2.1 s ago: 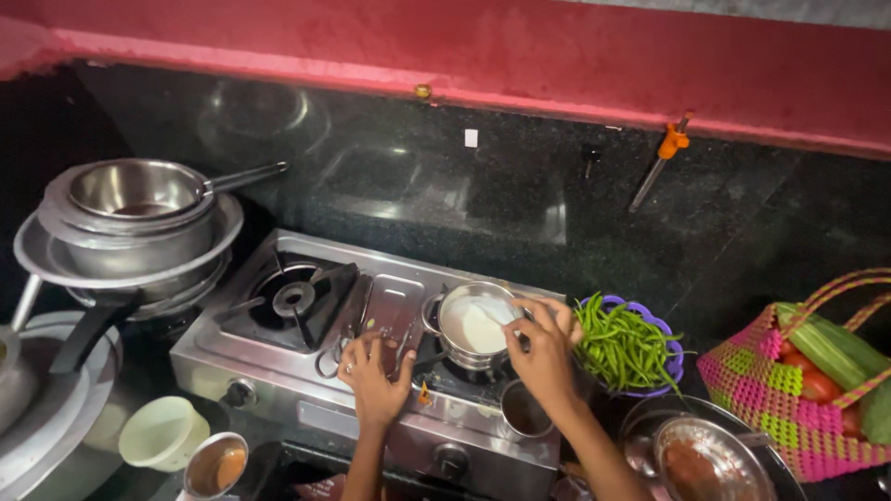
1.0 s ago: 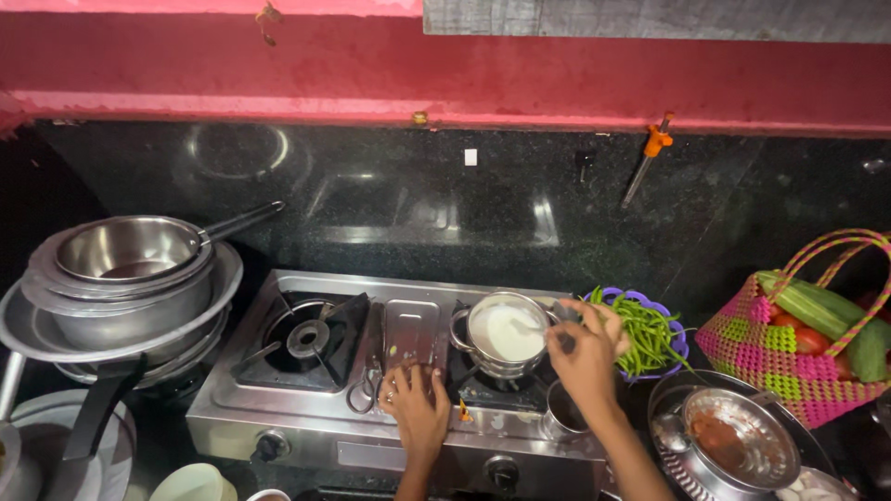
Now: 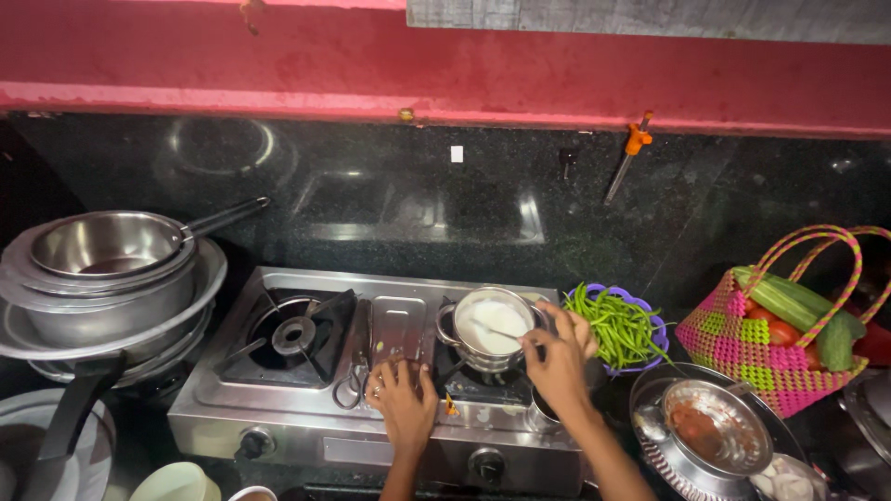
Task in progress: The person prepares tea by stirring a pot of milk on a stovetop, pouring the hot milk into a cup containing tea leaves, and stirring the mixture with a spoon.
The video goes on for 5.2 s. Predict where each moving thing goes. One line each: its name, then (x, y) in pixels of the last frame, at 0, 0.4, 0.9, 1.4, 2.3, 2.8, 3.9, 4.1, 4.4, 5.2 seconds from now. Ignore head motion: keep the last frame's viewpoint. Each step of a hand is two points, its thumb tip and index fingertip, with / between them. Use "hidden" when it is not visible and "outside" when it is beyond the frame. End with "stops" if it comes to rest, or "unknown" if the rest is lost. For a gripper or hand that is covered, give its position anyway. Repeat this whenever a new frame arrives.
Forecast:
long steel spoon: (504, 334) (521, 335) (520, 334) (519, 332) (511, 344) (514, 334) (524, 336) (510, 346) (521, 339) (507, 339)
right hand: (524, 344)/(525, 343) (538, 338)/(543, 339) (535, 336)/(536, 334) (533, 331)/(535, 327) (518, 347)/(518, 343) (518, 341)/(520, 333) (531, 351)/(535, 347) (515, 351)/(521, 346) (529, 353)/(534, 351) (519, 346)/(524, 343)

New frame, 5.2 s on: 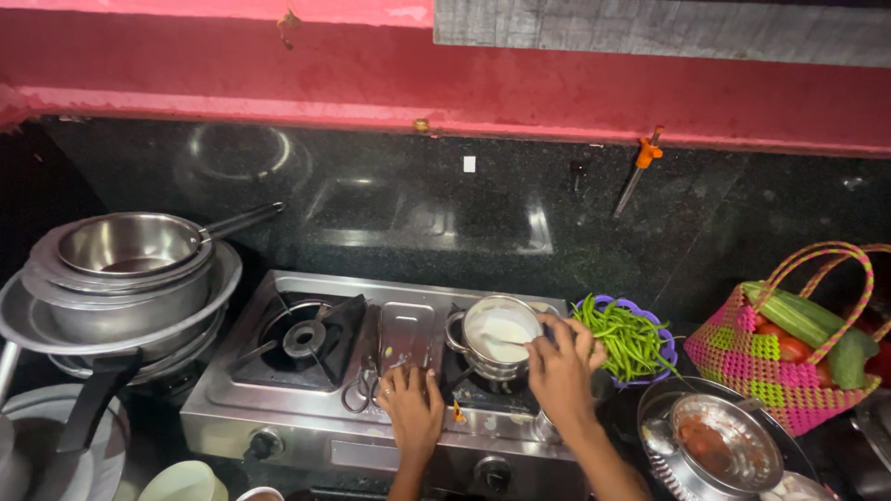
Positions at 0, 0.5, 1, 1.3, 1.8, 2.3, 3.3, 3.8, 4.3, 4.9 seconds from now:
right hand: (528, 350)/(532, 348) (526, 352)/(532, 350) (533, 351)/(536, 349) (521, 360)/(524, 359) (517, 360)/(522, 359) (514, 363)/(517, 362) (515, 364)/(522, 365) (522, 367)/(527, 366) (535, 356)/(537, 355) (550, 347)/(553, 348)

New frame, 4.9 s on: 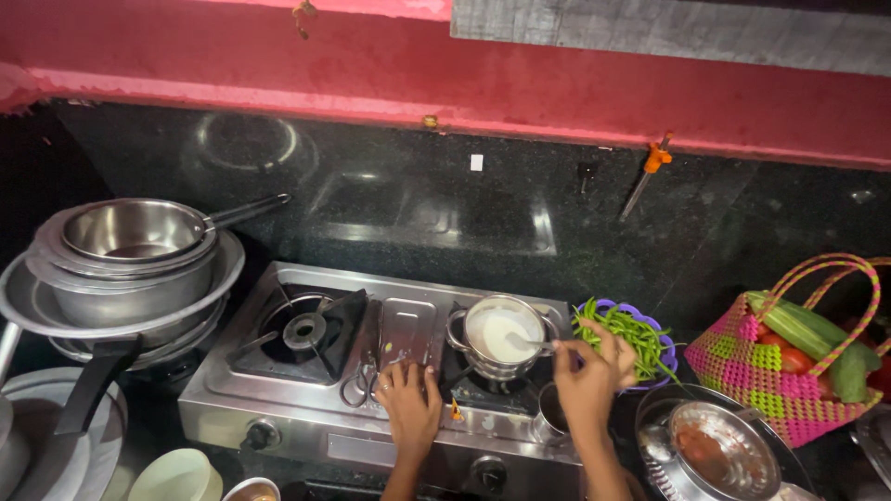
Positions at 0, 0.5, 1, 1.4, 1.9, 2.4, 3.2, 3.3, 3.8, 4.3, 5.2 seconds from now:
long steel spoon: (536, 344) (528, 342) (521, 343) (521, 341) (529, 349) (537, 352) (542, 361) (542, 361) (551, 364) stops
right hand: (554, 348)/(556, 349) (538, 349)/(542, 348) (534, 351)/(536, 352) (539, 350)/(542, 349) (541, 350)/(545, 350) (552, 348)/(553, 345) (582, 394)/(584, 389) (581, 400)/(584, 395) (588, 410)/(591, 404) (593, 412)/(596, 406) (595, 414)/(599, 410)

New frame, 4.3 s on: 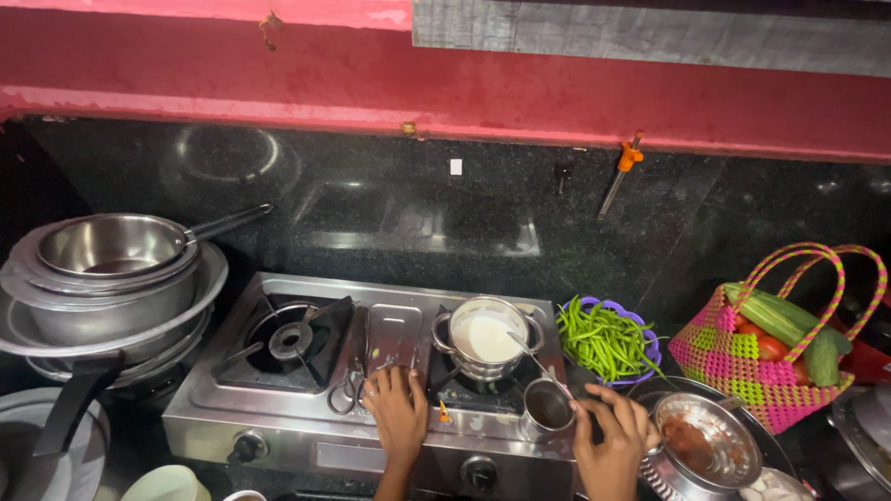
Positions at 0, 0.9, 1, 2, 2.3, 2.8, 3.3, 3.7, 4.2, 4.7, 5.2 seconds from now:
long steel spoon: (537, 363) (540, 366) (540, 365) (540, 366) (539, 365) (542, 366) (540, 364) (540, 364) (540, 363) (545, 363) (582, 358)
right hand: (576, 408)/(579, 402) (578, 410)/(581, 406) (578, 412)/(580, 406) (576, 410)/(578, 404) (575, 410)/(579, 405) (576, 410)/(579, 404) (575, 408)/(578, 403) (576, 409)/(580, 405) (579, 406)/(583, 400) (583, 399)/(580, 397) (623, 405)/(615, 400)

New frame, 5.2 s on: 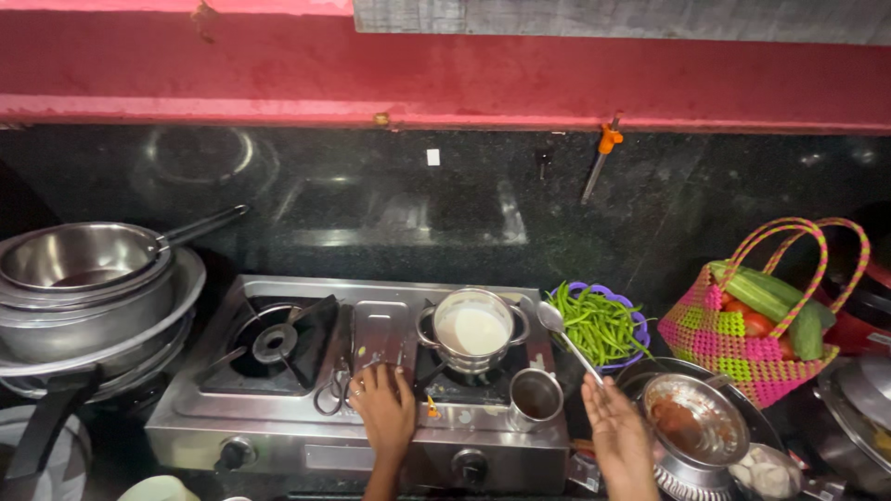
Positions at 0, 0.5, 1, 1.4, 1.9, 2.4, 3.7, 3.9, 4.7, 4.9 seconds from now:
long steel spoon: (569, 344) (552, 355) hidden hidden hidden hidden hidden hidden hidden hidden
steel wire tongs: hidden hidden hidden hidden hidden hidden (351, 477) (352, 479) (450, 482) (552, 439)
left hand: (400, 372)/(388, 367) (404, 372)/(389, 366) (403, 370)/(389, 365) (395, 371)/(378, 362) (350, 459)/(337, 460) (374, 471)/(370, 464) (386, 443)/(377, 458) (386, 436)/(386, 439) (332, 412)/(335, 400) (445, 392)/(440, 370)
right hand: (611, 389)/(603, 384) (569, 373)/(569, 370) (565, 390)/(555, 385) (585, 381)/(578, 371) (566, 357)/(558, 346) outside/(419, 497) (389, 491)/(392, 462) (390, 489)/(390, 452) (504, 476)/(493, 490) (587, 468)/(588, 463)

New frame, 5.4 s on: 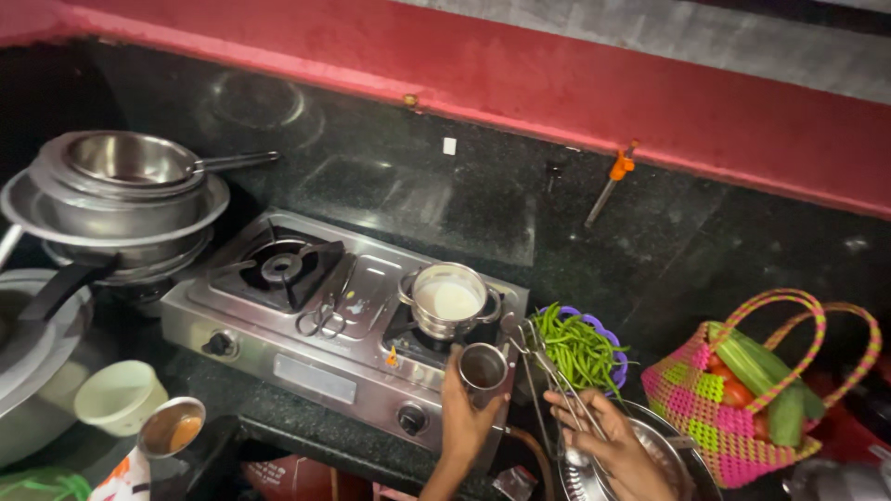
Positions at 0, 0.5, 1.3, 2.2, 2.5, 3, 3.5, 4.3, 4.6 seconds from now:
small steel cup: (480, 372) (376, 323) (364, 311) (367, 303) stops
steel wire tongs: (553, 383) (510, 375) (475, 375) (547, 360) (529, 357) (521, 350) (504, 364) (481, 370) (473, 375)
small two-handled steel milk pot: (448, 299) (448, 299) (448, 299) (484, 299) (462, 303) (458, 295) (446, 293) stops
left hand: (507, 397)/(450, 347) (393, 333)/(353, 310) (366, 323)/(342, 290) (371, 316)/(317, 289) (362, 316)/(315, 294) (352, 323)/(323, 309) (397, 362)/(370, 333) (460, 389)/(450, 362) (446, 380)/(441, 365)
right hand: (570, 438)/(568, 402) (525, 406)/(531, 392) (475, 383)/(492, 365) (543, 374)/(540, 361) (532, 371)/(521, 360) (517, 348)/(514, 353) (507, 375)/(502, 356) (504, 427)/(475, 357) (492, 427)/(473, 360)

